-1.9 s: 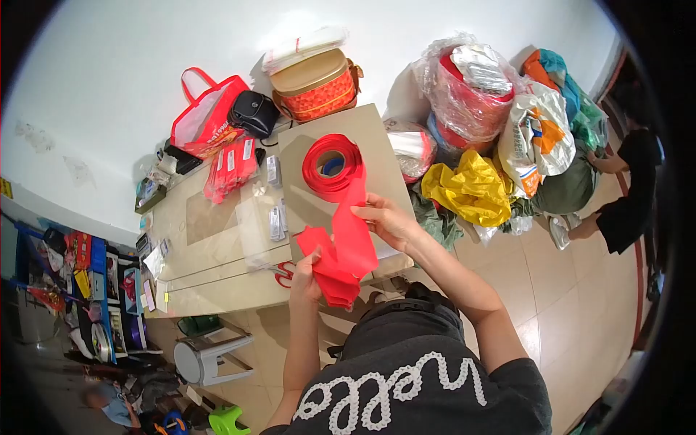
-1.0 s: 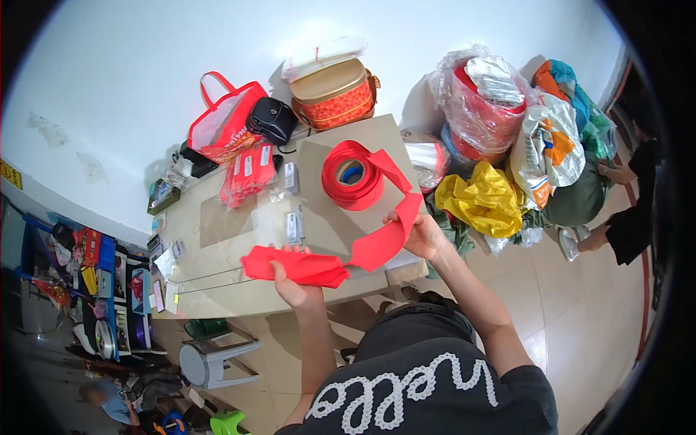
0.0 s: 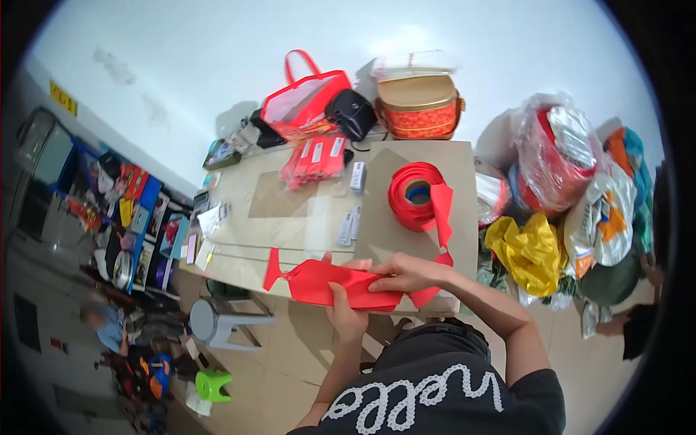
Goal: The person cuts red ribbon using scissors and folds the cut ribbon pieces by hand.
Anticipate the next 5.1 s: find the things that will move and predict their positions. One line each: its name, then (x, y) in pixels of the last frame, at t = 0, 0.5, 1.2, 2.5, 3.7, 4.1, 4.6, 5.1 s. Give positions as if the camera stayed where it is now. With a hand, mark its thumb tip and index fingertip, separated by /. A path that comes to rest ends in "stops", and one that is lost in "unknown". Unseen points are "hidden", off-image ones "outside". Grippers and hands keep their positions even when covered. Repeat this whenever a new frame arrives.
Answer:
folded red ribbon piece: (339, 286) (379, 321) (332, 325) (340, 325) (339, 330) stops
red-handled scissors: (336, 275) (336, 275) hidden (395, 351) (379, 335) stops
left hand: (332, 282)/(325, 256) (378, 317)/(379, 310) (336, 326)/(340, 334) (344, 326)/(342, 335) (343, 329)/(341, 338) stops
right hand: (372, 290)/(372, 285) (400, 303)/(398, 296) (334, 277)/(331, 267) (389, 377)/(401, 357) (374, 352)/(382, 345) stops

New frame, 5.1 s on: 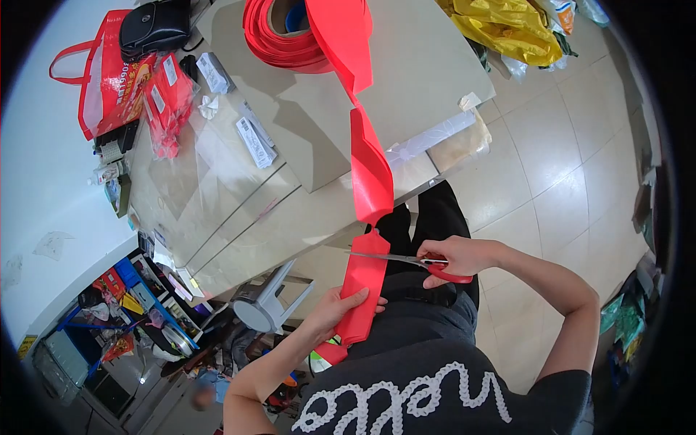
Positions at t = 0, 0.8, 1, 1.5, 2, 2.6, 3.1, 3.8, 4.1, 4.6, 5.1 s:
folded red ribbon piece: (362, 287) (358, 288) (334, 295) (255, 326) (261, 325) (261, 345) (228, 293) (274, 338) (262, 347) (271, 361) (286, 411)
red-handled scissors: (416, 262) (415, 252) (407, 198) (352, 173) (368, 122) stops
left hand: (368, 288)/(374, 290) (364, 288)/(369, 289) (338, 298)/(347, 295) (258, 333)/(270, 321) (264, 339)/(280, 318) (237, 347)/(234, 317) (214, 316)/(229, 275) (291, 332)/(319, 316) (278, 344)/(313, 325) (291, 375)/(307, 360) (308, 386)/(315, 390)
right hand: (425, 289)/(427, 262) (422, 277)/(426, 255) (434, 212)/(426, 193) (375, 188)/(350, 167) (216, 333)/(174, 323) (267, 341)/(271, 327) (265, 301)/(264, 293) (217, 334)/(217, 312) (200, 350)/(201, 310) (235, 356)/(242, 335) (264, 431)/outside

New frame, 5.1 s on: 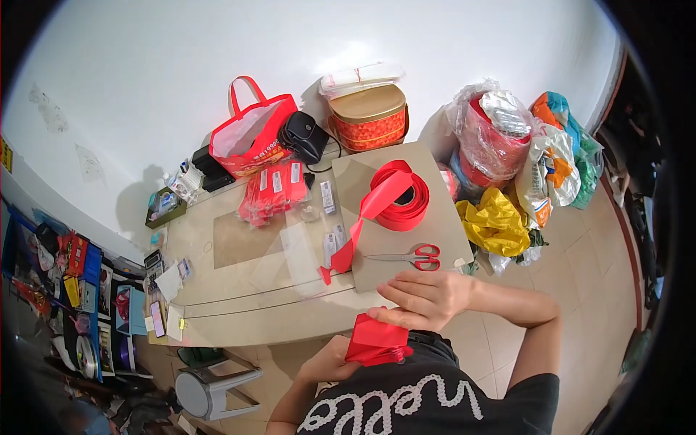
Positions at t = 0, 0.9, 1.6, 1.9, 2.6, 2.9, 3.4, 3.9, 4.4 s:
folded red ribbon piece: (376, 339) (378, 334) (379, 335) (379, 333) (368, 329) (362, 328) (357, 324) (363, 325) (373, 327)
left hand: (366, 359)/(378, 353) (368, 354)/(376, 345) (372, 352)/(377, 341) (369, 351)/(374, 340) (372, 334)/(383, 332) (367, 331)/(384, 330) (363, 331)/(377, 327) (372, 331)/(382, 323) (363, 335)/(374, 319)
right hand: (396, 306)/(378, 304) (395, 315)/(368, 311) (378, 324)/(379, 315) (374, 318)/(374, 311) (387, 269)/(363, 285) (385, 269)/(362, 273) (388, 298)/(385, 296) (389, 305)/(384, 298) (395, 340)/(366, 296)

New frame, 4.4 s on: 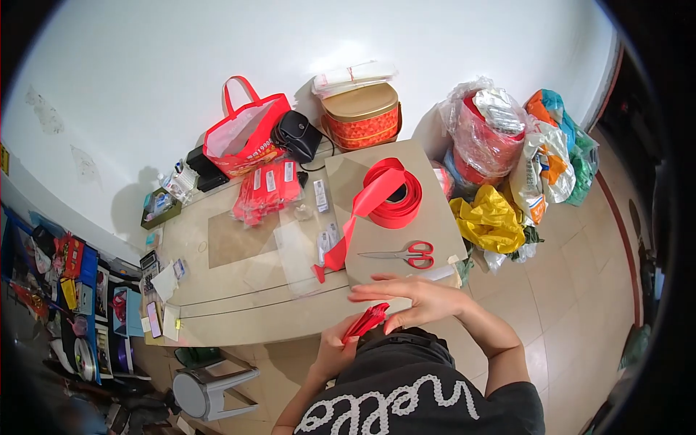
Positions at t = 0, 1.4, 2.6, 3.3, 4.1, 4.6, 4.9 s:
folded red ribbon piece: (365, 323) (351, 323) (317, 327) (277, 324) (241, 340) (239, 345) (237, 344)
left hand: (356, 331)/(366, 315) (355, 322)/(371, 319) (310, 314)/(333, 309) (260, 315)/(272, 304) (224, 332)/(235, 320) (222, 338)/(232, 324) (221, 337)/(231, 323)
right hand: (386, 335)/(357, 291) (345, 288)/(340, 277) (303, 291)/(299, 287) (348, 248)/(344, 248) (307, 218)/(309, 216) (301, 212)/(304, 215) (316, 217)/(311, 210)

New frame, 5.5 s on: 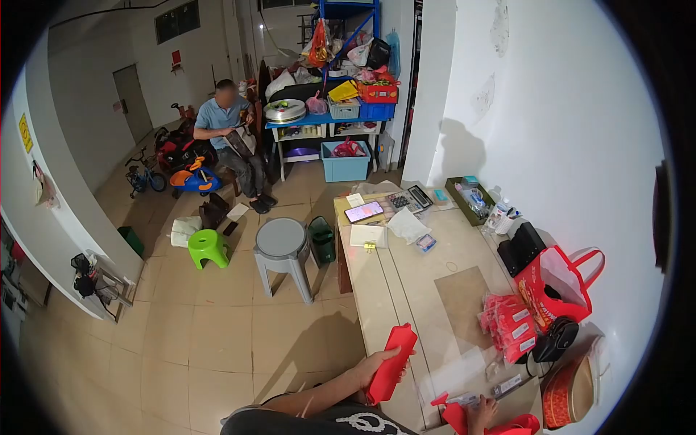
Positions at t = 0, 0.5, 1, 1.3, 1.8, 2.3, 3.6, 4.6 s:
folded red ribbon piece: (391, 363) (394, 362) (395, 363) (394, 364) (393, 364) (409, 369) (415, 394) (429, 392)
small white label: hidden hidden hidden hidden hidden (475, 402) (415, 397) (431, 392)
left hand: (401, 348)/(414, 354) (404, 347)/(416, 354) (404, 349)/(417, 355) (404, 350)/(416, 356) (403, 350)/(415, 356) (417, 353)/(425, 358) (428, 386)/(428, 398) (447, 376)/(452, 379)
right hand: (465, 409)/(482, 399) (464, 405)/(479, 398) (469, 403)/(479, 400) (471, 403)/(475, 401) (473, 400)/(476, 401) (483, 403)/(484, 406) (433, 391)/(437, 388) (427, 403)/(435, 398)

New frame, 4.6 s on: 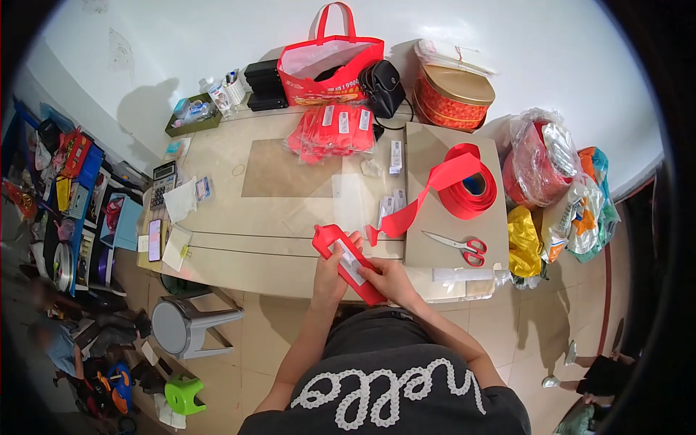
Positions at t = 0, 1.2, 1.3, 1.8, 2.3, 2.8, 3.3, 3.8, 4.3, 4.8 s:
folded red ribbon piece: (349, 264) (403, 252) (413, 254) (415, 260) (337, 237) (316, 240) (318, 238) (363, 273) (359, 273) (357, 274)
small white label: (350, 262) (405, 254) (415, 257) (416, 263) (341, 237) (350, 251) (358, 263) (365, 274) (361, 275) (357, 274)
clear plastic sleeve: (303, 219) (303, 213) (304, 213) (331, 247) (328, 252) (331, 270) (328, 265) (316, 256) stops
left hand: (337, 241)/(345, 233) (304, 219)/(293, 209) (301, 218)/(289, 208) (311, 244)/(312, 246) (319, 259)/(322, 267) (328, 287)/(328, 282) (324, 284)/(325, 279) (334, 269)/(332, 267) (339, 263)/(336, 262) (343, 263)/(339, 262)
right hand: (362, 270)/(362, 258) (417, 278)/(416, 270) (426, 281)/(425, 273) (426, 288)/(426, 281) (358, 261)/(355, 255) (329, 250)/(328, 248) (332, 250)/(329, 248) (384, 286)/(377, 280) (383, 290)/(379, 281) (376, 291)/(373, 282)

